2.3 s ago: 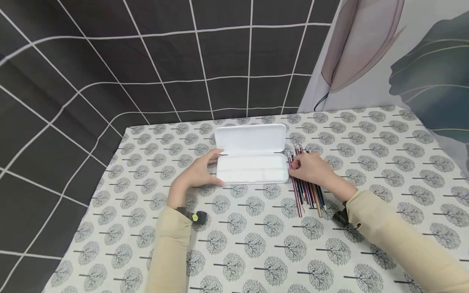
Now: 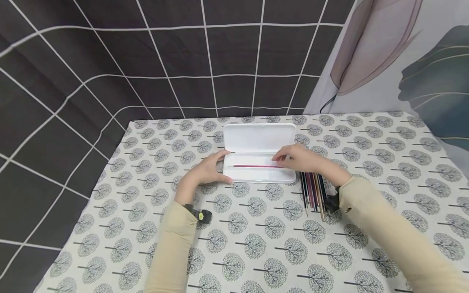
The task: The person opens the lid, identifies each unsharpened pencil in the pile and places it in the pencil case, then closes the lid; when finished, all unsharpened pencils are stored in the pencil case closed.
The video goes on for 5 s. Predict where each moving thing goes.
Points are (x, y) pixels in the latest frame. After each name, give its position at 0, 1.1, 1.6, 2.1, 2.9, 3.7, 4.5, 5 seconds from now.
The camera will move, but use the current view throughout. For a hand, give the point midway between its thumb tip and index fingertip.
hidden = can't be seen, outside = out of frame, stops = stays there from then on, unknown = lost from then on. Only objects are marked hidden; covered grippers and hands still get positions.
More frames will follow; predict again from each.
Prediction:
red pencil: (309, 184) (306, 180) (303, 160) (293, 133) (259, 163) stops
dark navy pencil: hidden hidden (312, 183) (312, 183) (312, 183) (312, 183) (310, 182) (313, 170)
right hand: (280, 162) (307, 166) (307, 150) (297, 128) (272, 165) (293, 157) (312, 171) (312, 157)

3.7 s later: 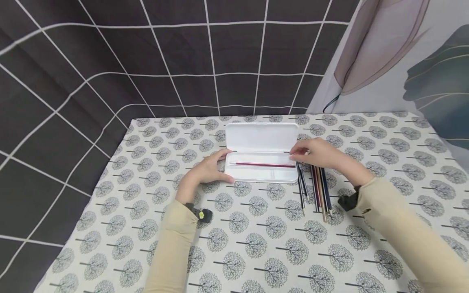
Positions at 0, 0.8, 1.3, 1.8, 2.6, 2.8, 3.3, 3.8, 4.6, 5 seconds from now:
dark navy pencil: (314, 184) (312, 182) (315, 170) (305, 134) (285, 139) (281, 144) (259, 157) (259, 165) stops
right hand: (295, 157) (314, 171) (315, 158) (310, 125) (288, 135) (281, 141) (268, 161) (268, 168) (308, 165) (319, 170)

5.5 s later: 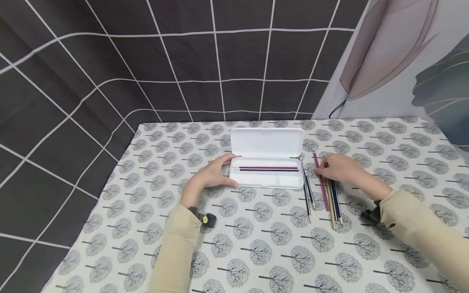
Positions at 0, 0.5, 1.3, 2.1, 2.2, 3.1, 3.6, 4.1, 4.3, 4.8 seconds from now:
red pencil: (321, 181) (313, 142) (278, 152) (266, 166) stops
yellow pencil: (330, 199) (330, 199) (330, 199) (330, 199) (330, 199) (330, 199) (328, 197) (327, 189) (318, 164) (297, 139)
right hand: (323, 174) (317, 136) (283, 155) (281, 172) (282, 172) (331, 178) (329, 180) (328, 171) (321, 148) (301, 126)

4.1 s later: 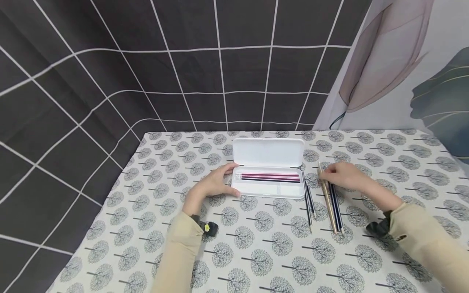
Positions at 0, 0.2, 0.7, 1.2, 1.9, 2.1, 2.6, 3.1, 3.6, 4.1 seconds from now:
yellow pencil: (327, 198) (318, 173) (297, 148) (273, 164) (267, 179) stops
dark navy pencil: (335, 202) (335, 202) (335, 202) (335, 202) (335, 202) (335, 202) (335, 202) (332, 199) (331, 197) (314, 146)
right hand: (328, 179) (321, 157) (301, 136) (278, 166) (280, 180) (290, 176) (330, 186) (331, 187) (331, 184) (320, 141)

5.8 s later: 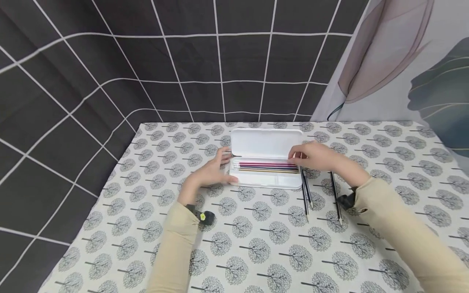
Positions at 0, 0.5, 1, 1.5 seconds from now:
white plastic pencil case: (266, 160) (266, 160) (266, 160) (266, 170)
left hand: (237, 164) (237, 126) (239, 136) (244, 174)
right hand: (293, 162) (301, 132) (295, 138) (292, 177)

